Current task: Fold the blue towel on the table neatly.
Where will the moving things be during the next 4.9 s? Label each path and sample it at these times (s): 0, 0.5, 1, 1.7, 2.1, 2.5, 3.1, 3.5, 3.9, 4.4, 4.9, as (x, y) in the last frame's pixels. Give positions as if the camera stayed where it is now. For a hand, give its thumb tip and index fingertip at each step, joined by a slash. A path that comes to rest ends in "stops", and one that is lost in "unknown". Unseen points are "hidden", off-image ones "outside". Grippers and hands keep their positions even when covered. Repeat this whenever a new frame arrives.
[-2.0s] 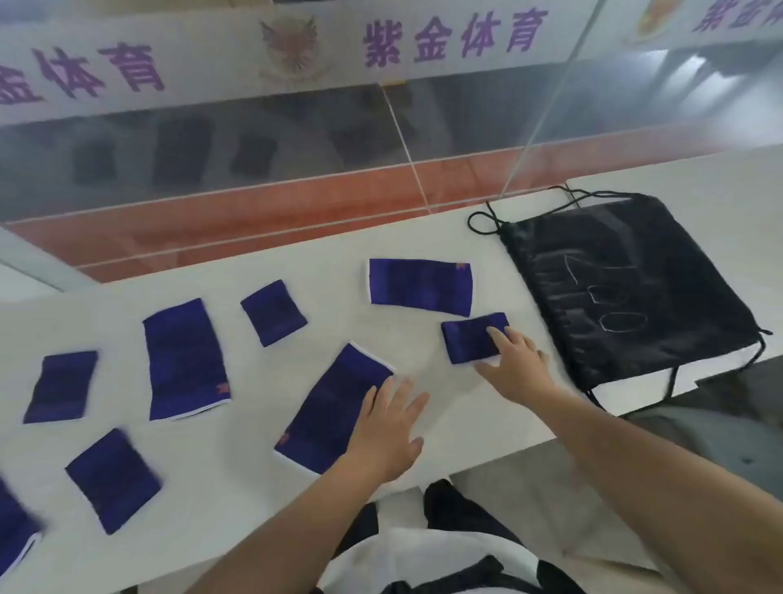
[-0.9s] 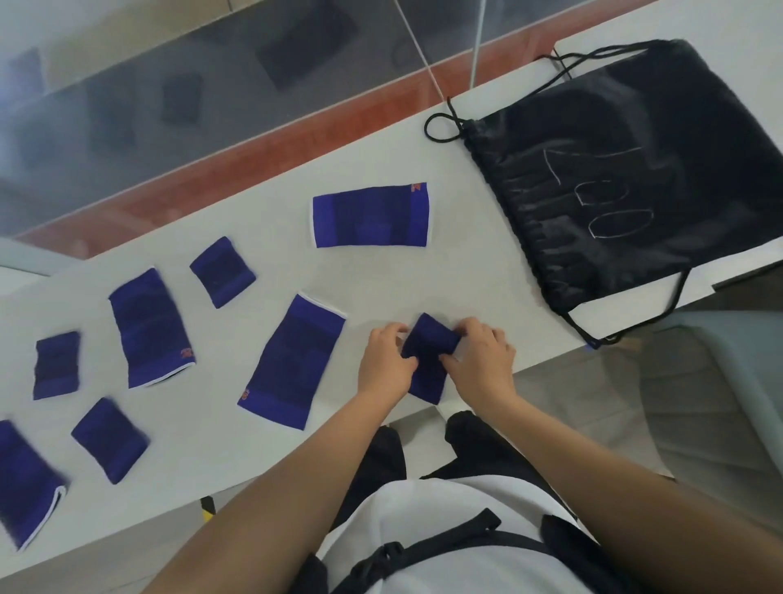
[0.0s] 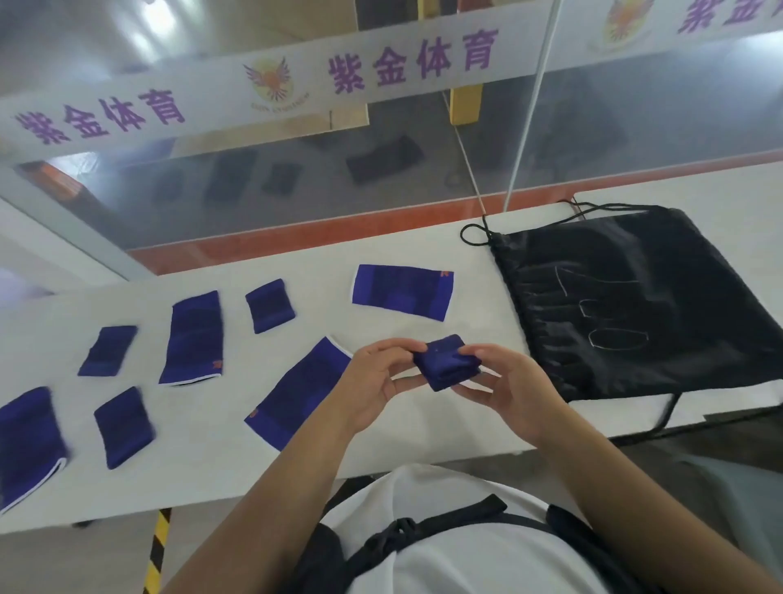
small dark blue cloth band: (445, 363) (433, 406) (435, 416) stops
small dark blue cloth band: (270, 305) (270, 305) (270, 305) (270, 305) (270, 305) (270, 305) (277, 306) (275, 308) (251, 315) (292, 375) (291, 388)
left hand: (412, 357)/(427, 351) (415, 397)/(407, 380) (423, 427)/(423, 403) (429, 431)/(422, 391) (385, 404)/(360, 363) (275, 380)/(256, 352) (261, 301)/(263, 280) (257, 302)/(262, 292) (233, 307)/(241, 298) (263, 364)/(269, 352) (296, 404)/(302, 381)
right hand: (471, 360)/(459, 353) (439, 398)/(442, 372) (443, 412)/(444, 395) (453, 430)/(449, 397) (420, 398)/(413, 366) (337, 392)/(334, 363) (293, 407)/(305, 379) (296, 415)/(305, 380) (256, 351)/(284, 337) (308, 390)/(306, 378) (323, 398)/(307, 384)

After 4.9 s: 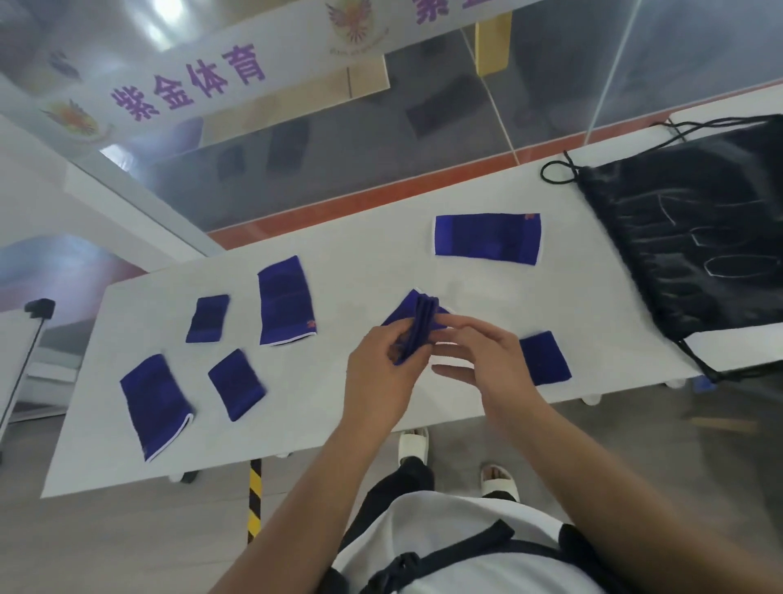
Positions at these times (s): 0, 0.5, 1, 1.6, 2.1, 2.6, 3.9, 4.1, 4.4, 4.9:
small dark blue cloth band: (418, 327) (503, 410) (542, 362) (541, 355) (545, 356) (537, 355) stops
small dark blue cloth band: (236, 385) (236, 385) (236, 385) (236, 385) (236, 385) (236, 385) (236, 385) (240, 386) (240, 385) (182, 326)
left hand: (428, 341)/(432, 319) (490, 416)/(491, 401) (532, 370)/(517, 347) (538, 362)/(524, 334) (537, 366)/(528, 326) (522, 347)/(509, 302) (218, 374)/(213, 347) (221, 374)/(226, 347) (216, 374)/(225, 359) (123, 326)/(146, 305)
right hand: (452, 334)/(435, 322) (522, 403)/(522, 391) (558, 364)/(556, 354) (555, 356)/(548, 343) (560, 362)/(549, 330) (548, 360)/(544, 316) (239, 427)/(244, 394) (228, 425)/(234, 401) (231, 416)/(237, 398) (180, 348)/(204, 332)

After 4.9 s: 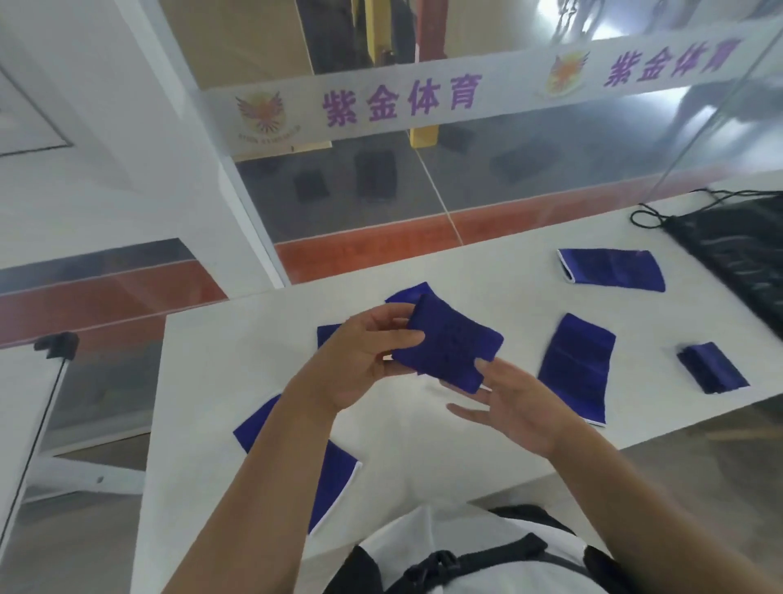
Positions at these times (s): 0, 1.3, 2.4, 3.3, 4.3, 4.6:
small dark blue cloth band: (447, 343) (626, 343) (743, 369) (715, 370) stops
left hand: (421, 339)/(427, 317) (605, 328)/(633, 320) (742, 381)/(734, 358) (722, 375)/(694, 348) (535, 422)/(493, 376) (429, 420)/(394, 378)
right hand: (466, 366)/(453, 352) (641, 348)/(636, 334) (766, 378)/(760, 368) (747, 374)/(714, 354) (619, 416)/(599, 370) (561, 429)/(540, 384)

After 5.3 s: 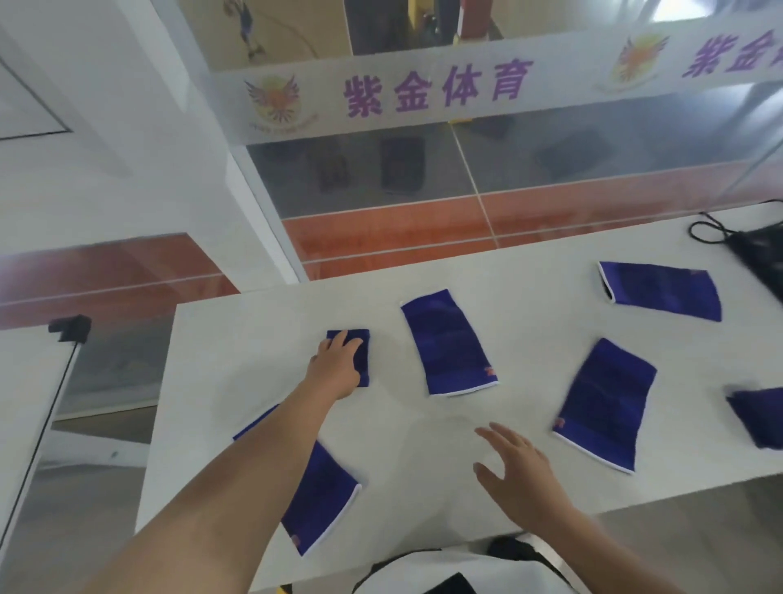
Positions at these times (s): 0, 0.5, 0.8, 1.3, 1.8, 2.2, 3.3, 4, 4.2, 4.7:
small dark blue cloth band: (350, 356) (386, 413) (405, 438) (551, 463) (718, 469) (754, 473) outside outside (779, 417) (768, 416)
left hand: (351, 372)/(355, 337) (395, 414)/(380, 373) (411, 425)/(406, 402) (583, 452)/(563, 430) (765, 481)/(714, 438) outside/(781, 452) outside outside outside outside/(773, 392)
right hand: (474, 461)/(475, 424) (523, 436)/(518, 416) (558, 439)/(551, 422) (602, 468)/(584, 440) (770, 466)/(759, 444) outside outside outside outside outside

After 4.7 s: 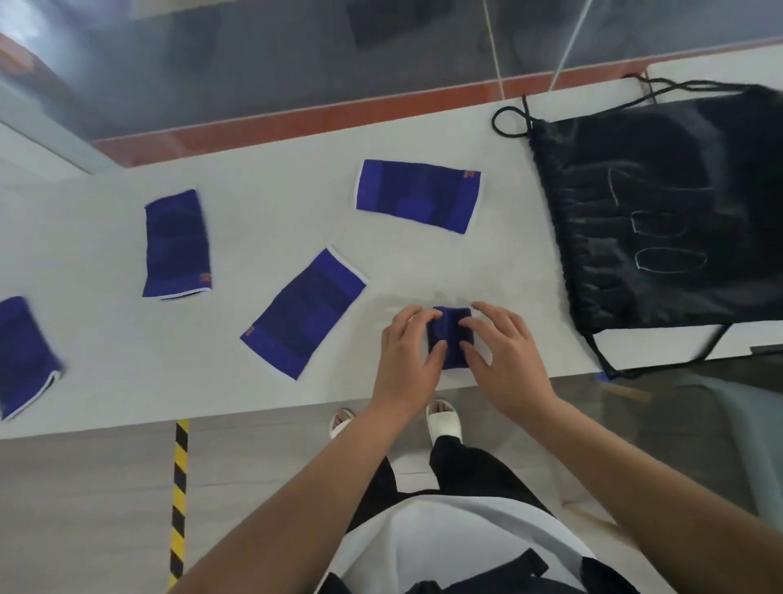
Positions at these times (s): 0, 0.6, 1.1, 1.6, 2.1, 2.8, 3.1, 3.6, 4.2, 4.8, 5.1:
long blue sleeve with white trim: (24, 356) (24, 356) (24, 356) (24, 356) (21, 350) (138, 357) (165, 369) (152, 369) (65, 283) (105, 301) (110, 354)
left hand: (442, 342)/(437, 313) (449, 349)/(437, 304) (400, 358)/(355, 297) (172, 411)/(116, 382) (34, 379)/(4, 358) (113, 370)/(110, 332) (123, 365)/(103, 323) (86, 358)/(89, 344) (52, 309)/(53, 283) (104, 322)/(113, 298) (75, 345)/(94, 321)
right hand: (467, 345)/(464, 323) (472, 354)/(461, 312) (430, 342)/(419, 303) (230, 382)/(227, 346) (105, 381)/(113, 353) (122, 377)/(141, 348) (167, 388)/(189, 338) (187, 366)/(202, 349) (70, 274)/(70, 273) (121, 295)/(117, 287) (136, 325)/(115, 321)

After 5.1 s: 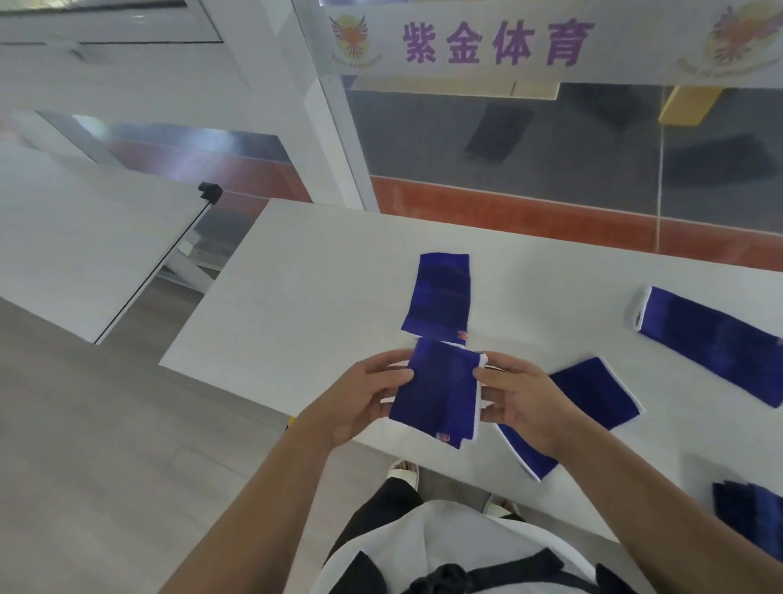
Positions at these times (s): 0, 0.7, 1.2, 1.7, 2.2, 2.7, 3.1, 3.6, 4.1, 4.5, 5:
long blue sleeve with white trim: (437, 391) (403, 399) (405, 403) (401, 396) (401, 396) (401, 396) (401, 396) (401, 396) (401, 396) hidden hidden
long blue sleeve with white trim: (580, 407) (580, 407) (580, 407) (580, 407) (561, 416) (538, 439) (529, 422) (460, 423) (421, 432) (400, 404) (405, 396)
left hand: (414, 371)/(422, 353) (398, 389)/(410, 372) (405, 408)/(410, 364) (407, 404)/(421, 359) (511, 415)/(525, 372) (524, 423)/(524, 408) (512, 422)/(510, 391) (432, 439)/(423, 419) (380, 425)/(379, 409) (365, 389)/(364, 376) (380, 372)/(381, 356)
right hand: (470, 375)/(456, 365) (439, 397)/(451, 379) (412, 433)/(432, 404) (415, 433)/(429, 393) (543, 423)/(604, 388) (554, 441)/(548, 417) (552, 404)/(534, 410) (508, 433)/(492, 419) (434, 404)/(431, 396) (419, 399)/(411, 374) (434, 389)/(432, 383)

